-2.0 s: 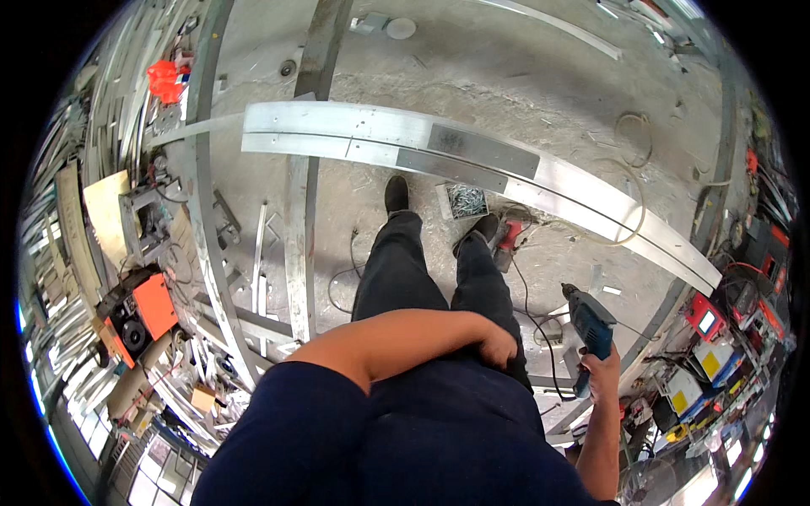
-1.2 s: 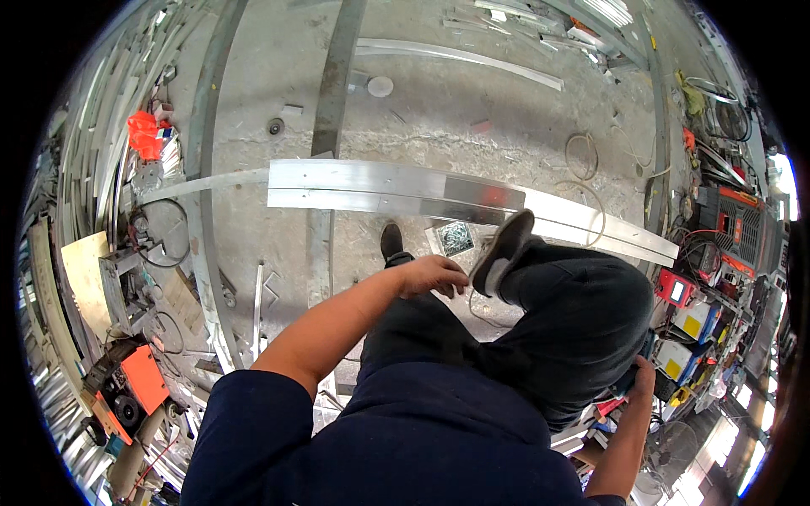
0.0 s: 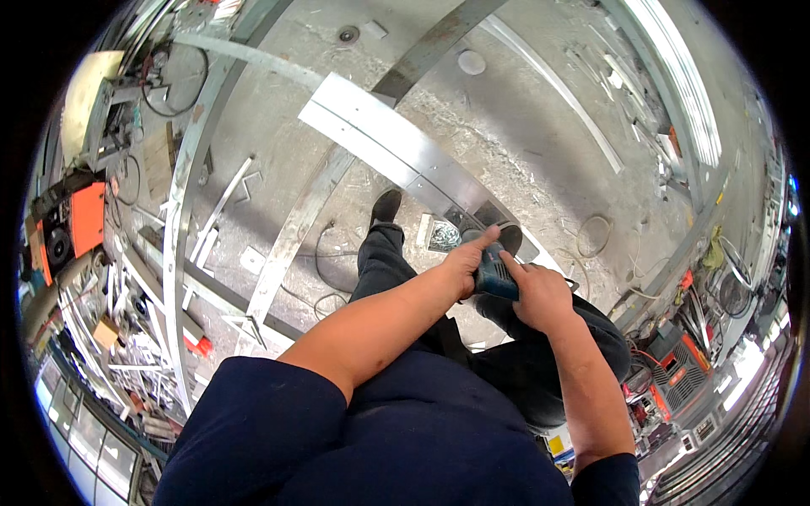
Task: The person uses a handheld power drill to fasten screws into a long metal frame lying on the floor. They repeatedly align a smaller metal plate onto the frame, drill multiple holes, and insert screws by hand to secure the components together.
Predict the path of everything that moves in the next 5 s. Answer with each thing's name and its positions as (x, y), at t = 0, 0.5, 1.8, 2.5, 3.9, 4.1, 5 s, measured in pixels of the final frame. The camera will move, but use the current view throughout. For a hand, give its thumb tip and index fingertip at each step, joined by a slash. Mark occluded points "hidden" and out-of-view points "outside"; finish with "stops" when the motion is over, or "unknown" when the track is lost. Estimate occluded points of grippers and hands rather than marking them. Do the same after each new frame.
blue corded power drill: (492, 269) (491, 265) (489, 258) (486, 253) (516, 261) (514, 259) (514, 254)
left hand: (495, 227)/(500, 246) (493, 236)/(493, 247) (490, 226)/(495, 238) (484, 224)/(490, 234) (519, 232)/(522, 244) (517, 230)/(521, 241) (517, 227)/(520, 237)
right hand: (522, 302)/(506, 255) (522, 294)/(502, 246) (521, 281)/(501, 236) (517, 269)/(495, 227) (545, 284)/(531, 240) (544, 279)/(530, 236) (546, 272)/(530, 232)

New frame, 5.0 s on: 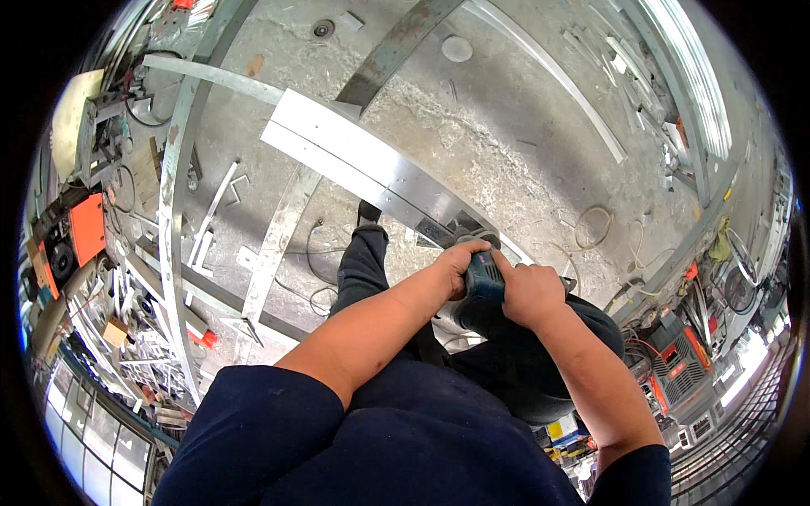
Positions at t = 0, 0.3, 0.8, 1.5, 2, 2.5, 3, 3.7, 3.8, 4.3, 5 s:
blue corded power drill: (482, 275) (482, 273) (483, 274) (485, 274) (487, 273) (492, 277) (605, 366) (466, 413) (453, 410) (410, 382) (363, 356)
left hand: (489, 243)/(492, 254) (488, 242)/(492, 252) (488, 243)/(492, 253) (489, 242)/(493, 253) (490, 241)/(495, 251) (494, 239)/(501, 252) (390, 235)/(381, 245) (288, 229)/(280, 224) (293, 237)/(285, 231) (312, 297)/(299, 281) (275, 297)/(260, 285)
right hand: (513, 297)/(499, 253) (514, 296)/(499, 251) (514, 297)/(499, 253) (515, 295)/(499, 253) (518, 286)/(499, 252) (526, 297)/(503, 256) (590, 391)/(609, 371) (457, 431)/(465, 424) (446, 423)/(453, 415) (402, 399)/(415, 388) (357, 368)/(368, 361)

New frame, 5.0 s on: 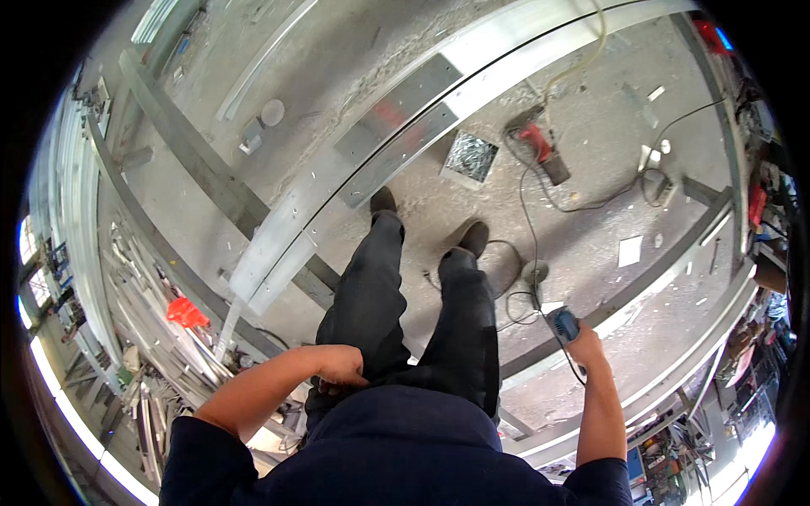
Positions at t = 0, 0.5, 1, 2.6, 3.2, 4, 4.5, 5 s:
blue corded power drill: (564, 325) (530, 277) (520, 291) hidden hidden hidden hidden hidden
small rectangular metal plate: (397, 154) (397, 154) (397, 154) (397, 154) (410, 150) (530, 203) (374, 249) (335, 313)
long narrow metal bar: (229, 326) (229, 326) (229, 326) (229, 326) (229, 326) (222, 329) (208, 391) (254, 369)
left hand: (365, 386)/(343, 389) (335, 351)/(334, 349) (361, 350)/(343, 347) (367, 343)/(352, 338) (287, 303)/(285, 302) (229, 318)/(226, 312) (213, 395)/(206, 394) (253, 356)/(241, 350)
right hand: (570, 344)/(576, 322) (527, 295)/(536, 284) (520, 291)/(517, 294) (445, 185)/(436, 149) (435, 142)/(417, 126) (554, 234)/(557, 200) (401, 263)/(387, 229) (350, 318)/(314, 305)

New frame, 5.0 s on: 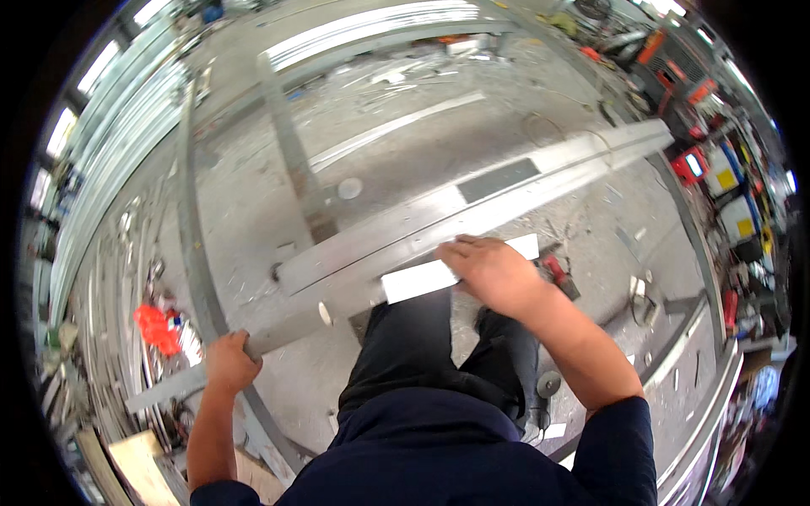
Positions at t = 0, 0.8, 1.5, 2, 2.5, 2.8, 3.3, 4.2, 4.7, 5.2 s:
small rectangular metal plate: (458, 268) (469, 323) (428, 302) (209, 369) (229, 353) (243, 344) (250, 336) (292, 330) hidden hidden
long narrow metal bar: (304, 321) (343, 346) (292, 342) (156, 419) (169, 385) (188, 373) (197, 366) (224, 358) (229, 347) (228, 343)
left hand: (255, 361)/(244, 345) (298, 366)/(290, 355) (269, 360)/(258, 346) (124, 463)/(121, 458) (136, 419)/(134, 409) (149, 410)/(147, 400) (168, 401)/(161, 389) (208, 373)/(207, 363) (231, 358)/(230, 349) (241, 349)/(238, 341)
right hand: (462, 286)/(442, 251) (481, 333)/(476, 320) (431, 307)/(422, 295) (222, 367)/(214, 359) (242, 351)/(238, 346) (252, 345)/(253, 345) (255, 339)/(251, 330) (509, 305)/(517, 284) (529, 324)/(538, 306) (523, 327)/(532, 311)

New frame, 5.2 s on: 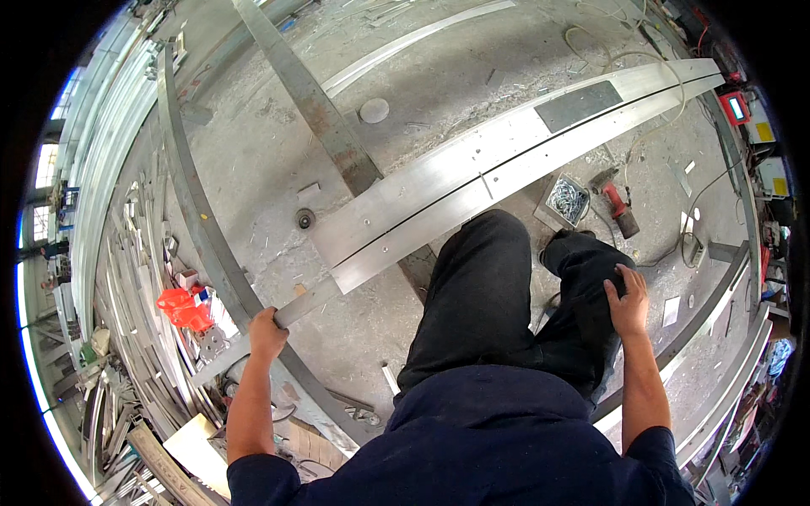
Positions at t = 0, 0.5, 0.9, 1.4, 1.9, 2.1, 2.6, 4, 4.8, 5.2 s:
long narrow metal bar: (266, 329) (267, 329) (270, 327) (272, 329) (276, 330) (274, 334) (287, 320) (276, 325) (280, 321) (281, 319)
left hand: (281, 328)/(276, 320) (292, 322)/(286, 312) (317, 305)/(312, 295) (333, 293)/(330, 285) (355, 284)/(346, 273) (356, 281)/(349, 268) (286, 325)/(286, 316) (272, 340)/(267, 331) (285, 331)/(278, 325) (285, 331)/(278, 323)
right hand: (610, 283)/(620, 265) (611, 283)/(621, 266) (610, 284)/(620, 268) (526, 264)/(533, 229) (343, 284)/(321, 263) (341, 277)/(316, 255) (349, 276)/(352, 274) (586, 280)/(598, 254) stops

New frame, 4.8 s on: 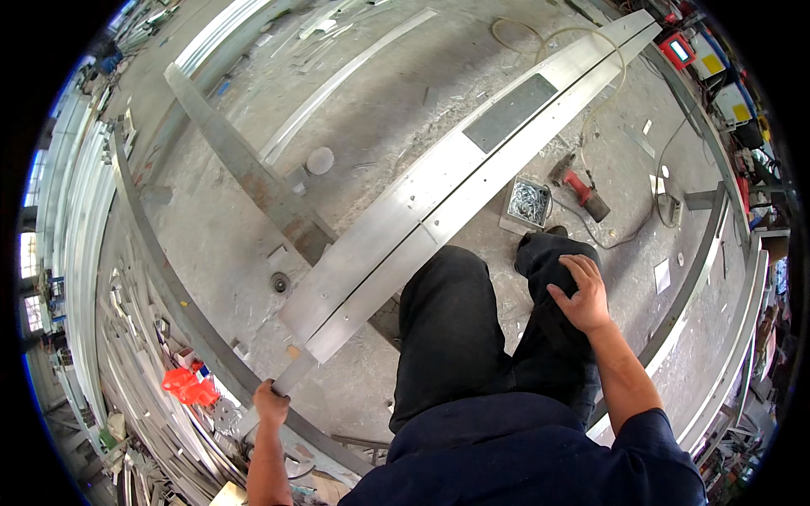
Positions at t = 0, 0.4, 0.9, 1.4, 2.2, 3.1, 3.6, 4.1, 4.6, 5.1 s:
long narrow metal bar: (277, 390) (277, 388) (279, 390) (279, 391) (276, 394) (285, 383) (285, 385) (290, 377) (294, 384) (288, 374)
left hand: (283, 398)/(276, 393) (284, 397)/(275, 392) (286, 396)/(279, 389) (288, 394)/(280, 387) (286, 400)/(278, 394) (294, 389)/(287, 383) (297, 387)/(291, 383) (304, 373)/(300, 364) (309, 379)/(306, 373) (303, 370)/(300, 364)
right hand: (554, 288)/(564, 261) (556, 287)/(565, 260) (559, 284)/(567, 259) (561, 282)/(568, 257) (556, 285)/(564, 260) (553, 287)/(563, 261) (552, 287)/(562, 262) (569, 279)/(576, 256) (564, 269)/(570, 248) (542, 282)/(546, 258)

